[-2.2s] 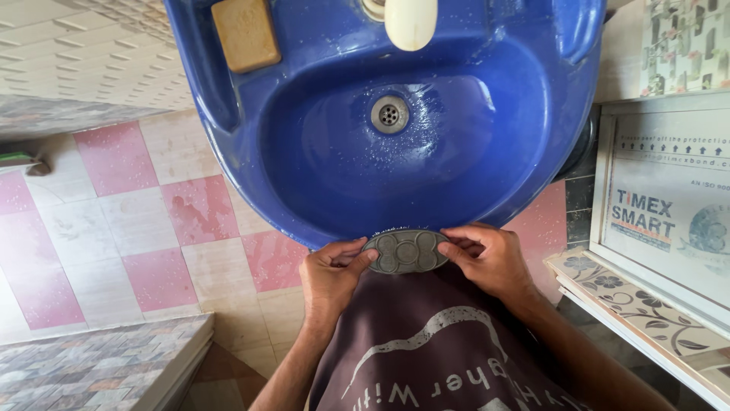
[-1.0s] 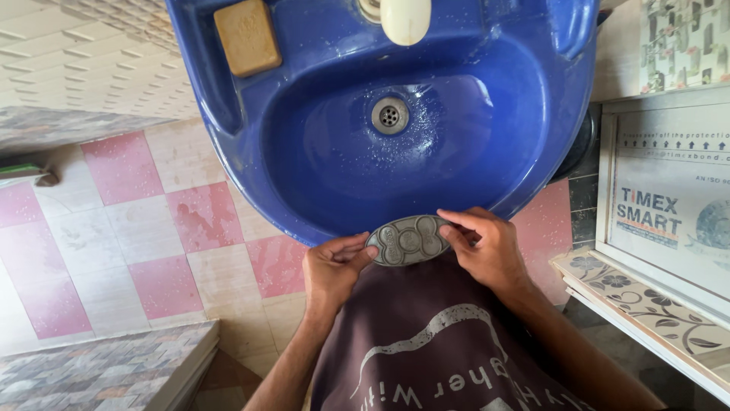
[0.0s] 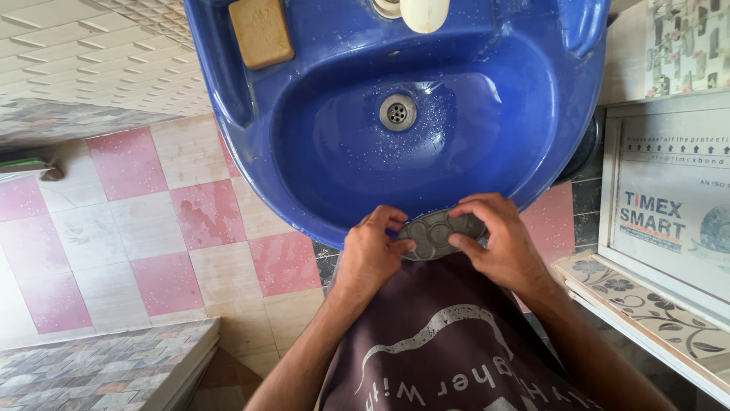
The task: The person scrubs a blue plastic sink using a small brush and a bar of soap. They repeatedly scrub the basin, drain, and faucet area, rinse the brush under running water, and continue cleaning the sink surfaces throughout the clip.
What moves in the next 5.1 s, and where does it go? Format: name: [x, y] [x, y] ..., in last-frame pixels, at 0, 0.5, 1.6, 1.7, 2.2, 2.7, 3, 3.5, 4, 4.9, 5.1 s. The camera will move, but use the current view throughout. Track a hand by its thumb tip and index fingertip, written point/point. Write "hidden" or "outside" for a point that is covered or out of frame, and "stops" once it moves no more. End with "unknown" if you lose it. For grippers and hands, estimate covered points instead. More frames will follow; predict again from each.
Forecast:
grey oval scrub brush with red and white bristles: [439, 234] [479, 207] [550, 169] [507, 208] [545, 197] [559, 194] [628, 89] [616, 110] [520, 102] [262, 21] [267, 27]
left hand: [415, 243]/[402, 218] [452, 231]/[447, 210] [456, 243]/[461, 207] [456, 243]/[458, 207] [448, 242]/[444, 203] [490, 237]/[504, 178] [495, 236]/[511, 171] [498, 239]/[514, 170] [481, 233]/[465, 193] [297, 114]/[289, 98] [291, 105]/[292, 93]
right hand: [453, 237]/[455, 212] [455, 221]/[500, 173] [517, 189]/[543, 170] [487, 230]/[502, 198] [521, 201]/[562, 168] [541, 193]/[572, 164] [603, 95]/[639, 60] [579, 122]/[616, 77] [487, 127]/[503, 80] [252, 57]/outside [257, 78]/outside

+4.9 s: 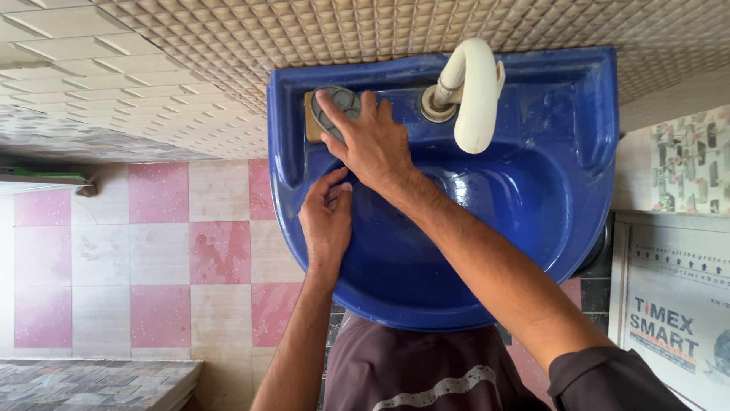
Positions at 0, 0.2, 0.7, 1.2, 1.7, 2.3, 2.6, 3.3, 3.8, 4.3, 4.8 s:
grey oval scrub brush with red and white bristles: [338, 112] [351, 129] [526, 72] [465, 66] [462, 57] [448, 89] [455, 90] [449, 105] [447, 162] [438, 224] [481, 176]
left hand: [347, 184]/[343, 170] [344, 177]/[347, 167] [451, 88]/[453, 38] [448, 55]/[427, 23] [469, 48]/[445, 24] [456, 107]/[459, 56] [478, 106]/[449, 50] [467, 126]/[455, 67] [455, 154]/[444, 123] [427, 208]/[424, 194] [461, 148]/[455, 104]
right hand: [322, 136]/[320, 89] [333, 162]/[336, 102] [499, 104]/[521, 39] [490, 56]/[471, 19] [502, 28]/outside [505, 33]/[484, 9] [506, 35]/[483, 8] [523, 42]/[504, 18] [467, 156]/[455, 149] [430, 213]/[428, 198] [531, 141]/[475, 127]

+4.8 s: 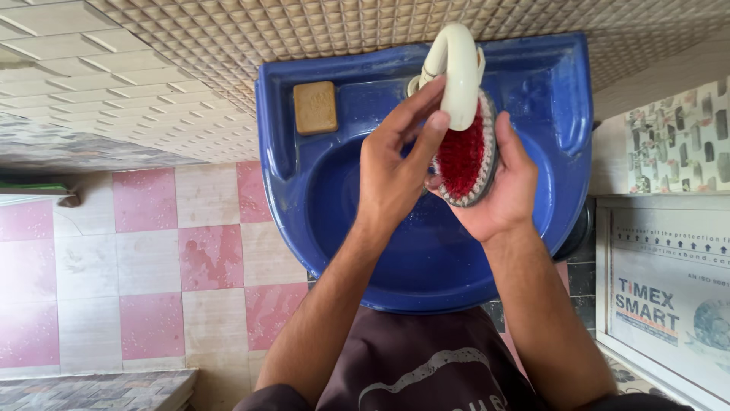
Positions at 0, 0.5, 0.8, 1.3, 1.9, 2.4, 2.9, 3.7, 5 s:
grey oval scrub brush with red and white bristles: [463, 151] [473, 157] [473, 155] [482, 141] [476, 99] [484, 94] [497, 87] [493, 61] [500, 112]
left hand: [442, 123]/[434, 82] [487, 102]/[493, 44] [486, 103]/[492, 44] [494, 69]/[489, 26] [487, 69]/[485, 30] [473, 79]/[489, 57] [472, 79]/[464, 25] [477, 73]/[437, 10] [416, 99]/[405, 80]
right hand: [508, 114]/[454, 104] [501, 112]/[451, 112] [499, 115]/[450, 114] [469, 129]/[487, 113] [426, 130]/[464, 87] [442, 117]/[467, 97] [509, 71]/[515, 32] [500, 41]/[490, 2] [468, 129]/[487, 96]

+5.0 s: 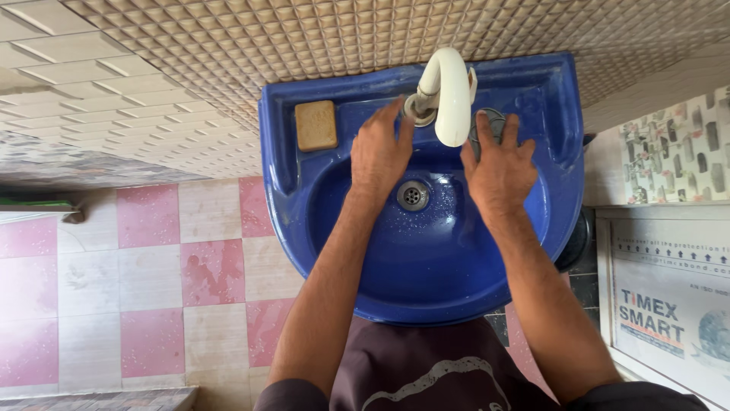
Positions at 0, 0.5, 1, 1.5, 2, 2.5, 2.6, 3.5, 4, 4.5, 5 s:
grey oval scrub brush with red and white bristles: [488, 131] [482, 135] [437, 153] [425, 156] [417, 157] [461, 155] [481, 157] [496, 134] [510, 123] [521, 131] [521, 135]
left hand: [408, 120]/[398, 103] [401, 148]/[396, 118] [394, 130]/[399, 125] [390, 128]/[399, 121] [394, 127]/[398, 122] [392, 143]/[395, 109] [403, 161]/[406, 122] [424, 153]/[398, 100] [406, 146]/[399, 104] [404, 157]/[398, 108] [423, 148]/[396, 101]
right hand: [458, 148]/[475, 117] [453, 150]/[470, 124] [450, 143]/[463, 157] [440, 150]/[444, 159] [416, 156]/[433, 161] [480, 147]/[492, 154] [498, 145]/[514, 147] [476, 153]/[484, 119] [485, 148]/[501, 107] [493, 147]/[518, 114] [496, 147]/[520, 111]

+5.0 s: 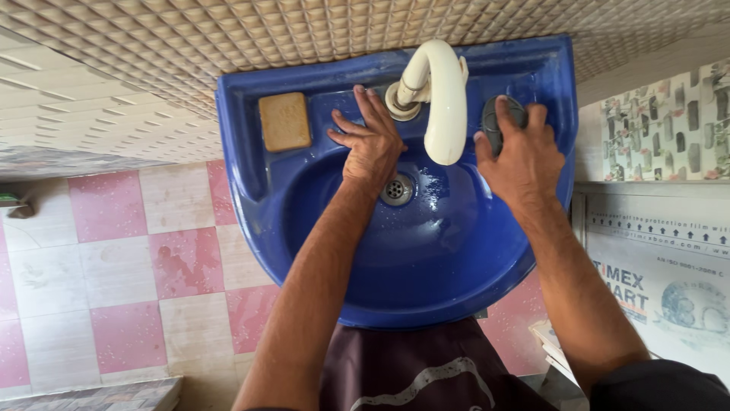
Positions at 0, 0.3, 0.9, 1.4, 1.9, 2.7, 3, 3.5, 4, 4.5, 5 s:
grey oval scrub brush with red and white bristles: [503, 124] [501, 129] [495, 124] [498, 111] [490, 131] [473, 134] [428, 153] [501, 109] [477, 108] [455, 121] [463, 131]
left hand: [400, 140]/[369, 91] [398, 143]/[366, 91] [399, 139]/[366, 89] [397, 139]/[366, 90] [398, 140]/[364, 91] [397, 139]/[366, 89] [373, 127]/[365, 86] [393, 140]/[366, 89] [396, 137]/[368, 85] [381, 140]/[368, 87] [365, 161]/[364, 112]
right hand: [477, 139]/[501, 99] [479, 140]/[498, 99] [475, 137]/[496, 94] [474, 127]/[497, 87] [465, 151]/[494, 109] [446, 154]/[468, 114] [407, 159]/[423, 126] [471, 120]/[499, 86] [448, 130]/[469, 94] [422, 140]/[440, 111] [432, 149]/[449, 123]

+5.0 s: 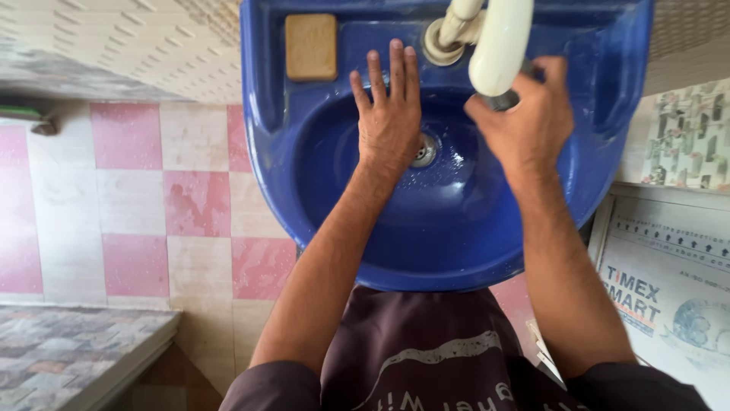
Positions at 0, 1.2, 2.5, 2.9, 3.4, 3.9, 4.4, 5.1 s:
grey oval scrub brush with red and white bristles: [513, 87] [491, 144] [376, 240] [371, 220] [366, 218] [372, 230] [422, 226] [441, 234]
left hand: [397, 111]/[405, 54] [413, 216]/[396, 166] [320, 229]/[274, 196] [321, 224]/[266, 184] [322, 222]/[267, 181] [321, 220]/[267, 175] [314, 217]/[257, 168] [397, 261]/[396, 258]
right hand: [474, 104]/[498, 76] [470, 170]/[491, 123] [382, 258]/[364, 228] [371, 243]/[362, 207] [365, 239]/[360, 200] [374, 252]/[364, 215] [430, 251]/[414, 215] [444, 261]/[431, 224]

